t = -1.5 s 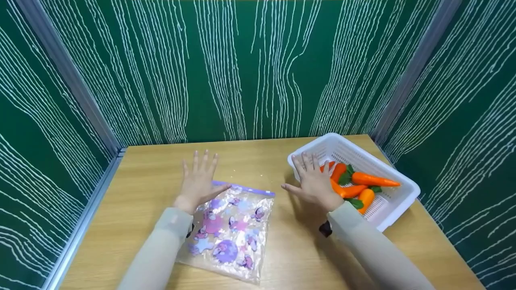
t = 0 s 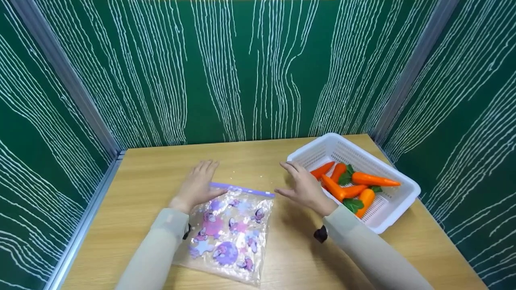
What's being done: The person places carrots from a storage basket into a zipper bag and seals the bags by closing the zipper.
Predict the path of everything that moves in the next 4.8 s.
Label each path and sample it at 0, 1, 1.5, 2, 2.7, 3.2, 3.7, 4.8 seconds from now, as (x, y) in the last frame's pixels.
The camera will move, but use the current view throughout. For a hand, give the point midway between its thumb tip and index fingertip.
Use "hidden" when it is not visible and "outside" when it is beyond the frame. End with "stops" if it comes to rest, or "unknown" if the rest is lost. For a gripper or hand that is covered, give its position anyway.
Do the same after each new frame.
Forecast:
clear patterned zipper bag with purple zip: (227, 233) (227, 233) (227, 233) (228, 232) (230, 232) (227, 225) (231, 212) (238, 146)
left hand: (233, 174) (228, 179) (222, 182) (222, 183) (218, 177) (214, 171) (212, 163) (209, 133)
right hand: (288, 175) (281, 190) (280, 195) (279, 197) (280, 200) (279, 193) (280, 178) (290, 137)

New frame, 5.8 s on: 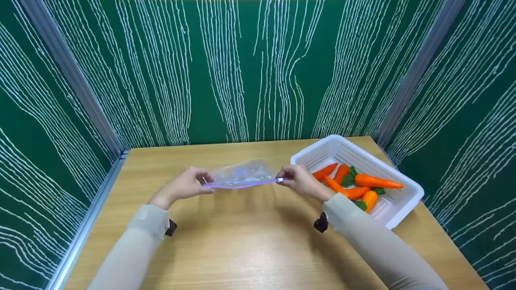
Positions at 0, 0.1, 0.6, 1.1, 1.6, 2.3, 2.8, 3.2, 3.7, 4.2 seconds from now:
clear patterned zipper bag with purple zip: (242, 175) (242, 176) (240, 185) (242, 187) (244, 188) (238, 186) stops
left hand: (225, 187) (228, 189) (244, 196) (254, 203) (255, 200) (252, 193) (255, 190) (258, 189) (260, 189) (262, 188)
right hand: (287, 180) (287, 181) (287, 186) (288, 191) (287, 194) (286, 186) (285, 189) (280, 190) (272, 191) (271, 192)

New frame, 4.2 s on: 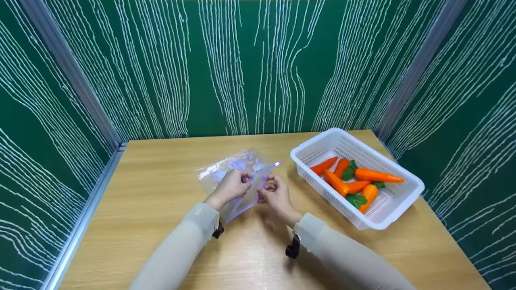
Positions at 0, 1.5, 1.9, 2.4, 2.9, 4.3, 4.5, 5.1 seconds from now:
clear patterned zipper bag with purple zip: (238, 181) (240, 187) (236, 194) stops
right hand: (271, 185) (283, 194) (282, 196) (282, 199) (283, 193) (288, 172) (289, 169) (293, 165)

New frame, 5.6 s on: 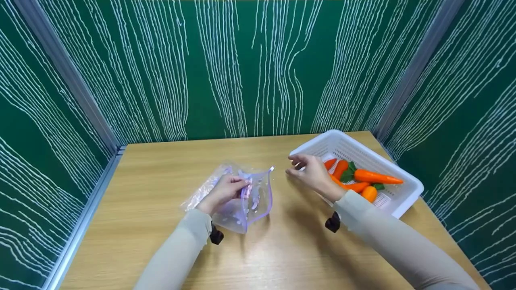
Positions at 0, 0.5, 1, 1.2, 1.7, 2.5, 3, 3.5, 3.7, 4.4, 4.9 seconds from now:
orange carrot with green leaves: (337, 183) (337, 183) (337, 183) (337, 183) (337, 183) (337, 183) (337, 183) (335, 183) (334, 183) (332, 180) (331, 171)
right hand: (298, 163) (304, 159) (312, 159) (315, 159) (326, 159) (337, 171) (340, 179) (343, 187) (345, 190) (345, 183) (340, 176)

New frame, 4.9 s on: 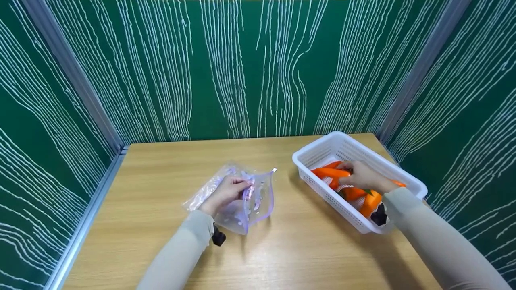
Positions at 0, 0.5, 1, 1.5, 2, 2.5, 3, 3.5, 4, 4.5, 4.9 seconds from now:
orange carrot with green leaves: (335, 173) (333, 169) (331, 165) (324, 165) (314, 168) (305, 172) (298, 176) (293, 184) (289, 191) (282, 197) (277, 201)
right hand: (343, 178) (338, 172) (339, 168) (335, 166) (325, 169) (316, 172) (310, 177) (304, 185) (299, 192) (293, 198) (289, 201)

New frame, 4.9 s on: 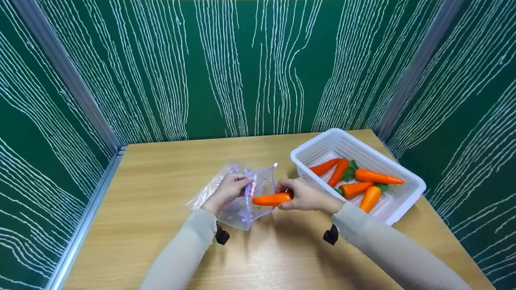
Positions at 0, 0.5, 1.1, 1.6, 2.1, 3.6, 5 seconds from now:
orange carrot with green leaves: (275, 200) (269, 204) (264, 206) (258, 205) (253, 206) stops
right hand: (287, 199) (280, 203) (277, 204) (275, 203) (274, 204) (287, 184) (321, 168)

